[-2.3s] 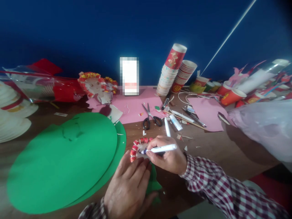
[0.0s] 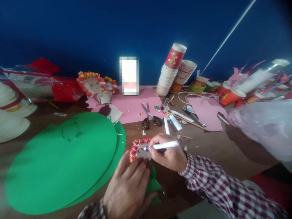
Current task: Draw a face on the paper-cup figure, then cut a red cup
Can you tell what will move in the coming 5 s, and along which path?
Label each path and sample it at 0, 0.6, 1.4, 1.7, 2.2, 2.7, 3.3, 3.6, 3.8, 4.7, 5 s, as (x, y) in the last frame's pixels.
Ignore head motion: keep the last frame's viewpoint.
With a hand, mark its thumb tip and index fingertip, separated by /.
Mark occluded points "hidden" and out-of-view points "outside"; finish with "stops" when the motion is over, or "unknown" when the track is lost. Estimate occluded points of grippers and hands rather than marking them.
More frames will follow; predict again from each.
white marker pen with blue tip: (162, 146) (162, 147) (161, 148) (168, 141) (165, 140) (162, 142) (161, 143) (161, 143) (161, 143) (161, 143) (163, 141)
right hand: (151, 148)/(152, 148) (151, 150)/(152, 150) (150, 151)/(150, 150) (155, 143)/(155, 143) (154, 145)/(154, 145) (152, 148)/(153, 147) stops

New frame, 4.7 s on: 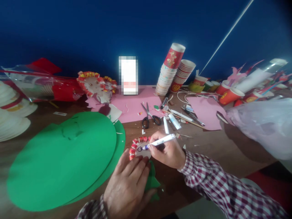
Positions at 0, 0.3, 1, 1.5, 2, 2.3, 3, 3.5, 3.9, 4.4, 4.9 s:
white marker pen with blue tip: (160, 142) (162, 140) (162, 139) (160, 139) (159, 141) (159, 141) (159, 141) (159, 140) (159, 140) (162, 137) (164, 137)
right hand: (151, 147)/(152, 146) (152, 146)/(153, 145) (151, 144)/(152, 143) (151, 143)/(152, 143) (149, 145)/(149, 144) (149, 145)/(149, 144) (149, 145)/(149, 145) (150, 145)/(149, 144) (150, 144)/(150, 143) (153, 141)/(155, 142) (154, 141)/(156, 142)

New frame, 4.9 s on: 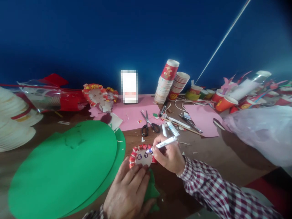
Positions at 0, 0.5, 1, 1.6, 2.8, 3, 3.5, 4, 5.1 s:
white marker pen with blue tip: (162, 144) (162, 144) (162, 145) (162, 145) (163, 146) (163, 150) (161, 153) (161, 147) (162, 149)
left hand: (157, 196)/(151, 174) (156, 196)/(151, 175) (155, 196)/(151, 175) (155, 196)/(151, 176) (157, 197)/(151, 175) (157, 198)/(152, 175) (156, 201)/(153, 178) (156, 200)/(151, 177) (133, 162)/(135, 151)
right hand: (153, 149)/(155, 150) (153, 149)/(154, 149) (153, 148)/(155, 149) (154, 149)/(155, 150) (154, 151)/(156, 151) (153, 156)/(153, 155) (151, 158)/(152, 157) (155, 151)/(156, 149) (153, 154)/(155, 155)

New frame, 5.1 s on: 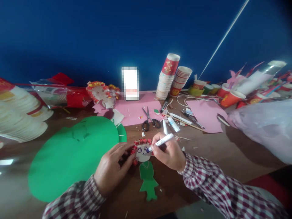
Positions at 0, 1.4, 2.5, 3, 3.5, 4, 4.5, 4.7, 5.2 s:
white marker pen with blue tip: (161, 142) (158, 144) (158, 145) (157, 145) (158, 145) (158, 144) (160, 142) (162, 141) (165, 135)
left hand: (133, 155)/(135, 144) (143, 174)/(140, 164) (143, 174)/(140, 164) (142, 175)/(140, 164) (142, 174)/(140, 163) (142, 175)/(140, 164) (142, 175)/(140, 164) (143, 175)/(140, 164) (140, 180)/(144, 169)
right hand: (152, 147)/(153, 148) (152, 149)/(152, 148) (151, 150)/(152, 149) (151, 149)/(152, 149) (151, 149)/(152, 150) (152, 149)/(154, 149) (154, 146)/(155, 148) (155, 144)/(157, 145) (159, 136)/(159, 137)

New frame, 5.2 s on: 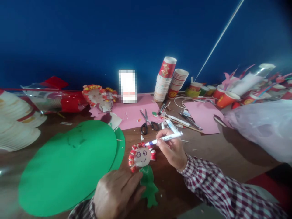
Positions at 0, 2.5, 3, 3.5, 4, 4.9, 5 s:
white marker pen with blue tip: (164, 139) (166, 138) (165, 139) (166, 138) (166, 138) (165, 149) (164, 149)
right hand: (158, 140)/(158, 141) (159, 137)/(155, 136) (159, 137)/(156, 137) (159, 138)/(157, 136) (159, 139)/(156, 137) (155, 152)/(156, 155) (154, 153)/(155, 155)

